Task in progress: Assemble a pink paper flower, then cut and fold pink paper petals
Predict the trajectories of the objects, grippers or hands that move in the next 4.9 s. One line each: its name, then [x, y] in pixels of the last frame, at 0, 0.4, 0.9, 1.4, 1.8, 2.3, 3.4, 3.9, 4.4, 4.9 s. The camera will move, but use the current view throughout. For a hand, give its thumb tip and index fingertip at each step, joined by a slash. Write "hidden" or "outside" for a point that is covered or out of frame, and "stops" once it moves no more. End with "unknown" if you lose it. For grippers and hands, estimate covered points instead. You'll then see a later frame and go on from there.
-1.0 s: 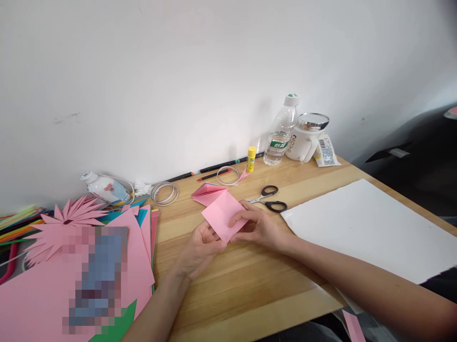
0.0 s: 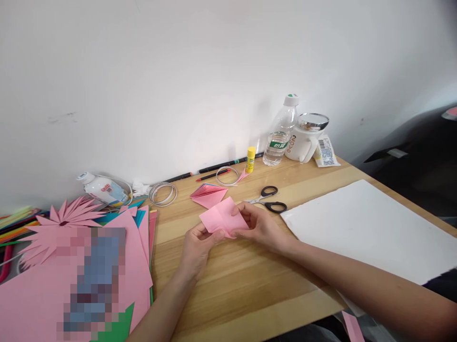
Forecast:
left hand: [225, 232]/[223, 221] [228, 235]/[224, 221] [228, 232]/[227, 224] [229, 234]/[228, 228] [230, 233]/[227, 231] [229, 233]/[227, 232] [227, 232]/[226, 232] [230, 235]/[228, 233] stops
right hand: [232, 236]/[235, 217] [231, 240]/[229, 203] [231, 235]/[231, 202] [231, 243]/[227, 216] [230, 241]/[227, 217] [230, 241]/[226, 220] [230, 241]/[225, 222] [229, 241]/[227, 229] stops

